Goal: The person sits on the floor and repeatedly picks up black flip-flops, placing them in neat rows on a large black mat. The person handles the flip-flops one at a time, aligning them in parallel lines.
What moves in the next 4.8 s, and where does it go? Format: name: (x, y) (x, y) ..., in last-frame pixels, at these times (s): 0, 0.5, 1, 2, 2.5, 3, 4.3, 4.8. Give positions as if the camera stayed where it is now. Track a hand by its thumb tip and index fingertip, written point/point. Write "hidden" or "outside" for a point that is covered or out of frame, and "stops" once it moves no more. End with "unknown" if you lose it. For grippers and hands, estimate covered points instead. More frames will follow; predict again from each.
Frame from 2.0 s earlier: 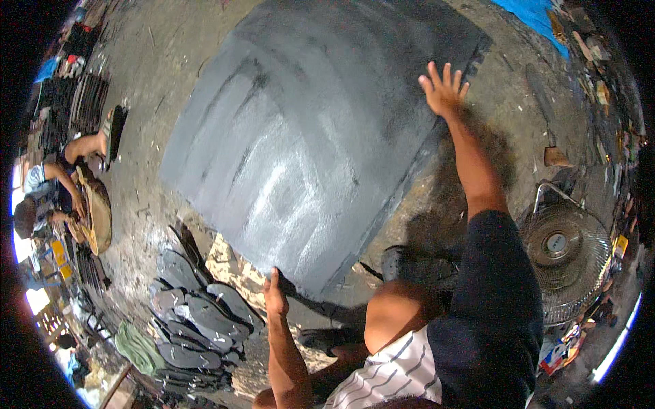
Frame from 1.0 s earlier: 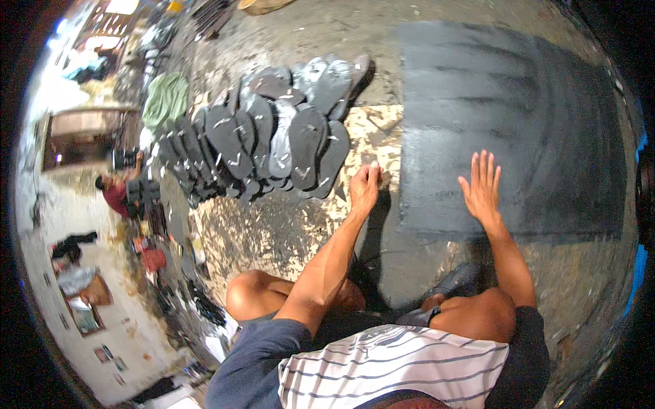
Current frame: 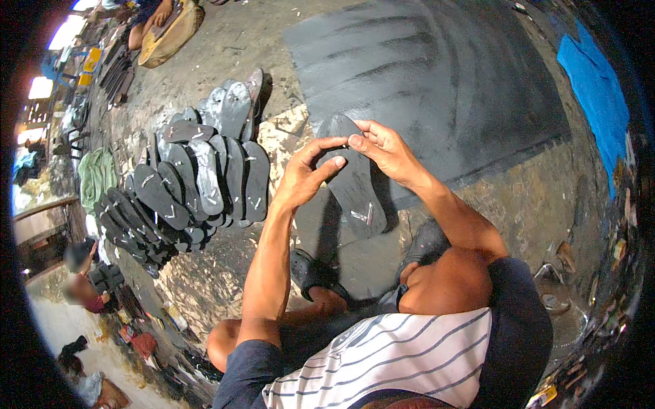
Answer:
large black rubber mat: (430, 92) (430, 92) (430, 92) (425, 134) (424, 131) (420, 124) (414, 133) (417, 133)
black flip-flop: (353, 179) (365, 173) (350, 130) (407, 158) (411, 153) (416, 142) (415, 151) (401, 174)
left hand: (345, 163)/(345, 146) (354, 143)/(327, 116) (338, 148)/(354, 149) (355, 221)/(357, 220) (338, 196)/(341, 196) (342, 191)/(350, 184) (355, 203)/(350, 205) (353, 202)/(346, 203)
right hand: (356, 141)/(352, 127) (376, 134)/(374, 123) (363, 183)/(360, 144) (445, 157)/(444, 144) (450, 159)/(449, 145) (459, 153)/(458, 141) (456, 157)/(454, 143) (441, 165)/(438, 151)

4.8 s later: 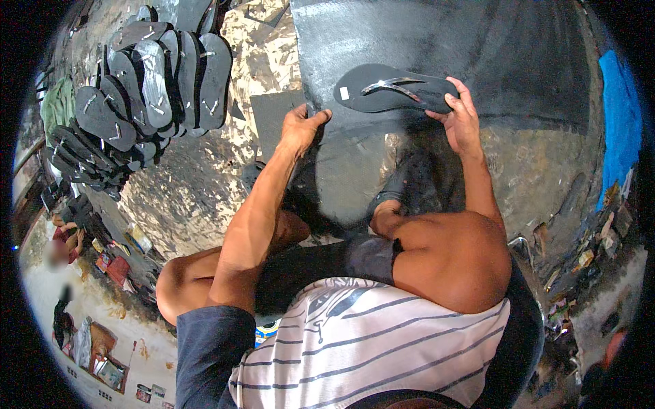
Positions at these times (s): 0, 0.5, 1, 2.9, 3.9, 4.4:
large black rubber mat: (440, 49) (448, 56) (475, 6) stops
black flip-flop: (396, 90) (388, 95) (386, 98) stops
black flip-flop: (188, 82) (188, 82) (188, 82) (184, 73) (385, 56) (384, 58)
left hand: (330, 112)/(320, 111) (328, 112)/(322, 111) (325, 104)/(319, 110) (188, 95)/(177, 85) (327, 57)/(314, 52) (328, 62)/(311, 60)
right hand: (449, 94)/(448, 77) (439, 95)/(437, 79) (433, 96)/(432, 81) (428, 54)/(440, 37) (431, 56)/(435, 43) (425, 58)/(428, 43)

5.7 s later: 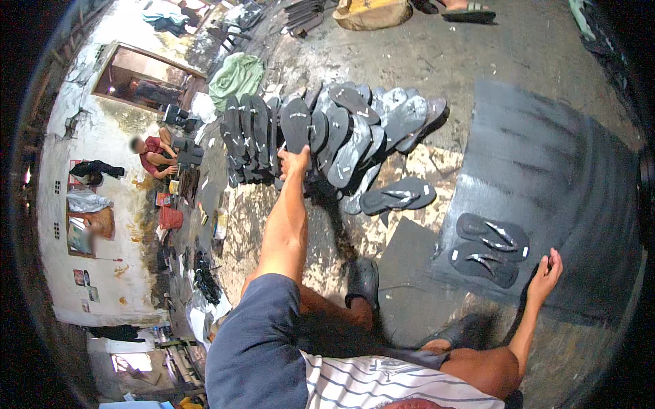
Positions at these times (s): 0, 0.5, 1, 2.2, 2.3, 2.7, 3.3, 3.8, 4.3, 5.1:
black flip-flop: (296, 127) (431, 133) (517, 206) (510, 205) stops
black flip-flop: (397, 196) (397, 196) (397, 196) (397, 196) (397, 196) (407, 189) (472, 229) (503, 218) (510, 174) (525, 171)
left hand: (316, 146)/(296, 149) (425, 151)/(431, 150) (474, 191)/(471, 182) (484, 214)/(497, 188) (487, 213)/(498, 188) (406, 190)/(408, 174) (466, 192)/(474, 191) (484, 247)/(500, 214) (485, 155)/(476, 147) (467, 195)/(462, 196)
right hand: (551, 260)/(557, 252) (479, 229)/(487, 200) (549, 214)/(556, 203) (530, 222)/(535, 209) (529, 223)/(532, 209) (546, 226)/(549, 213) (495, 212)/(495, 207) (540, 209)/(550, 200) (545, 185)/(547, 177) (558, 197)/(560, 189)

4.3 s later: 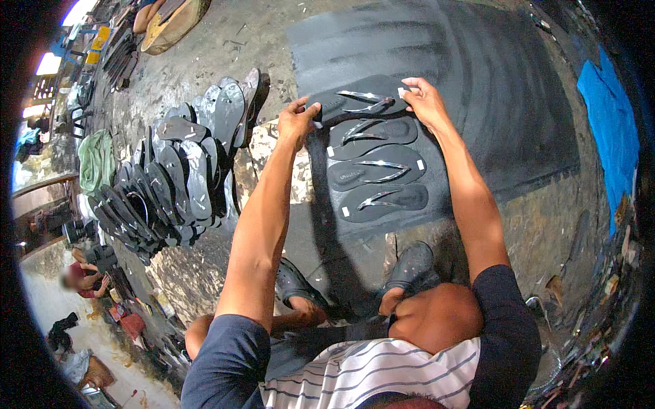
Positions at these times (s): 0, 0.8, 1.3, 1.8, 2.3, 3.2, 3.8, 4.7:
black flip-flop: (358, 102) (376, 89) (362, 103) (361, 109) (364, 109) (360, 106) stops
black flip-flop: hidden hidden hidden hidden hidden (173, 184) (179, 183) (255, 142)
left hand: (317, 103)/(306, 100) (322, 151)/(320, 154) (318, 116)/(313, 115) (315, 122)/(307, 122) (348, 111)/(336, 98) (174, 184)/(154, 180) (176, 170)/(166, 146) (224, 110)/(236, 93)
right hand: (402, 92)/(401, 83) (424, 96)/(423, 86) (404, 97)/(400, 87) (400, 103)/(402, 89) (393, 108)/(386, 97) (318, 52)/(307, 40) (289, 124)/(282, 115) (250, 100)/(251, 90)

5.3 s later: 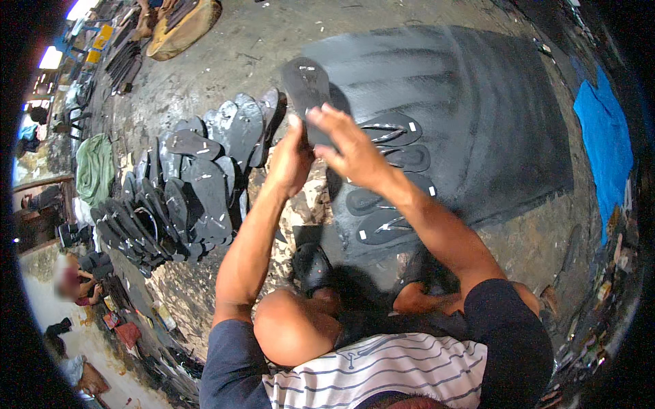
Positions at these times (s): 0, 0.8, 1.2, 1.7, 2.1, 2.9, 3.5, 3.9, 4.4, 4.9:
black flip-flop: (309, 97) (371, 106) (372, 110) (367, 105) stops
black flip-flop: (244, 133) (244, 133) (244, 133) (244, 133) (250, 125) (303, 175) (298, 118) (311, 110) (361, 65) (362, 80)
left hand: (301, 118)/(320, 114) (328, 118)/(324, 119) (330, 118)/(324, 121) (317, 116)/(308, 97) (245, 141)/(227, 132) (288, 155)/(288, 141) (291, 156)/(298, 144) (291, 133)/(301, 136) (309, 67)/(316, 73) (322, 90)/(318, 90)
right hand: (322, 149)/(319, 113) (403, 94)/(403, 84) (407, 103)/(410, 91) (410, 98)/(409, 91) (376, 104)/(374, 93) (297, 143)/(299, 130) (313, 115)/(316, 103) (359, 104)/(362, 84) (398, 63)/(402, 55) (397, 81)/(397, 72)

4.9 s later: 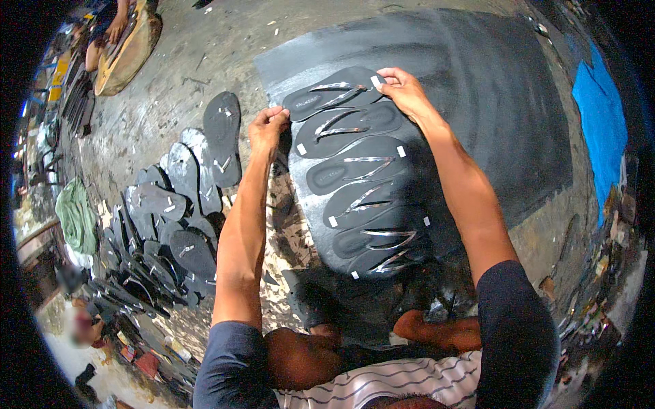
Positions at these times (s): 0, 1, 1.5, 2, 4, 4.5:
large black rubber mat: (425, 128) (425, 128) (425, 128) (425, 128) (425, 128) (391, 131)
black flip-flop: (223, 138) (240, 142) (254, 202) (233, 147) (326, 66) (326, 66)
left hand: (287, 112)/(282, 111) (233, 139)/(217, 125) (218, 178)/(227, 155) (238, 172)/(258, 162) (322, 238)/(310, 221) (265, 200)/(267, 193)
right hand: (377, 87)/(377, 75) (332, 107)/(338, 91) (247, 160)/(255, 141) (266, 214)/(239, 180) (423, 156)/(424, 148) (364, 157)/(371, 141)

